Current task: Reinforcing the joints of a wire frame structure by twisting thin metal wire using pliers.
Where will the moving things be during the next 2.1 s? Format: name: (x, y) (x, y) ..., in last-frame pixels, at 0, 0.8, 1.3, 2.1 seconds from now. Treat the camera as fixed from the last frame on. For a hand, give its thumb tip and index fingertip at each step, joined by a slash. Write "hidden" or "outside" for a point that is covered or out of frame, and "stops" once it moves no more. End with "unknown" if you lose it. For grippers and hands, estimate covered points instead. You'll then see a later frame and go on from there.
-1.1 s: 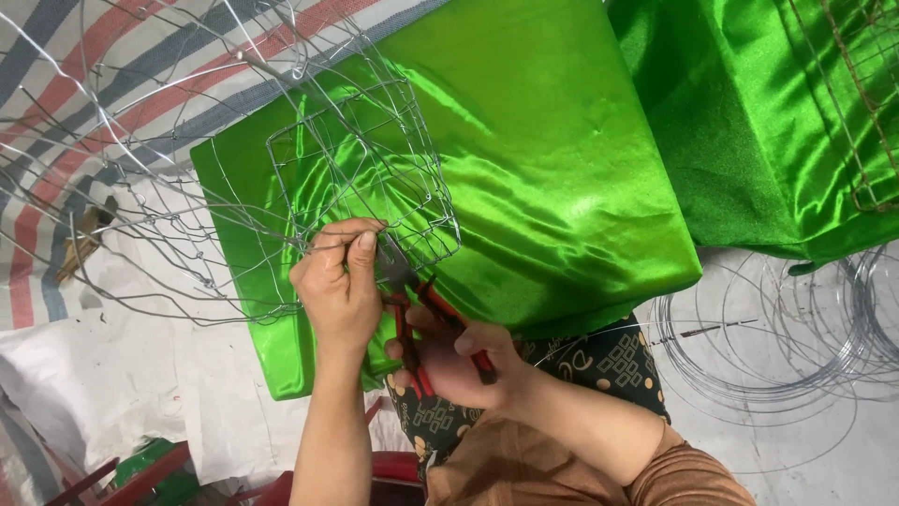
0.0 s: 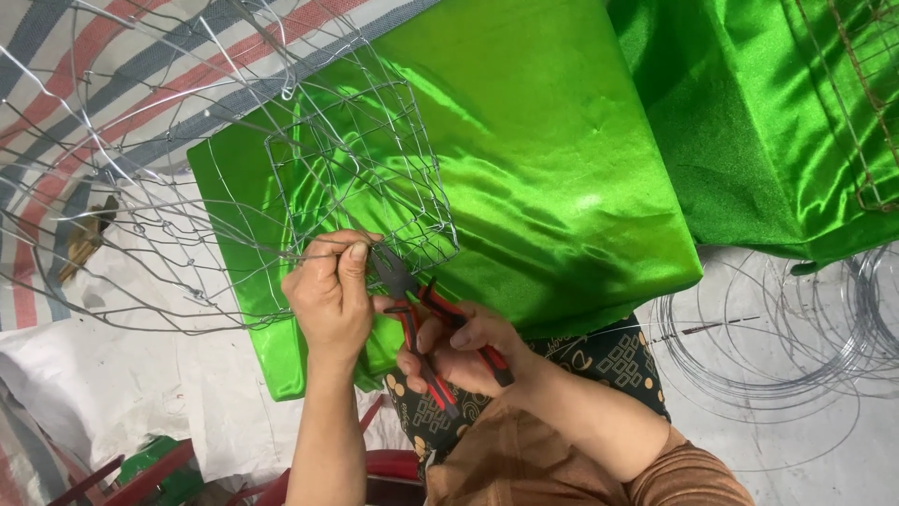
red-handled pliers: (417, 306) (447, 324) (447, 268) (467, 264)
silver wire frame basket: (260, 183) (249, 188) (257, 210) (265, 208)
left hand: (352, 237)/(368, 243) (331, 237)/(351, 248) (339, 242)/(353, 259) (369, 240)/(356, 220)
right hand: (459, 349)/(418, 351) (459, 400)/(420, 357) (490, 270)/(475, 260) (514, 271)/(510, 261)

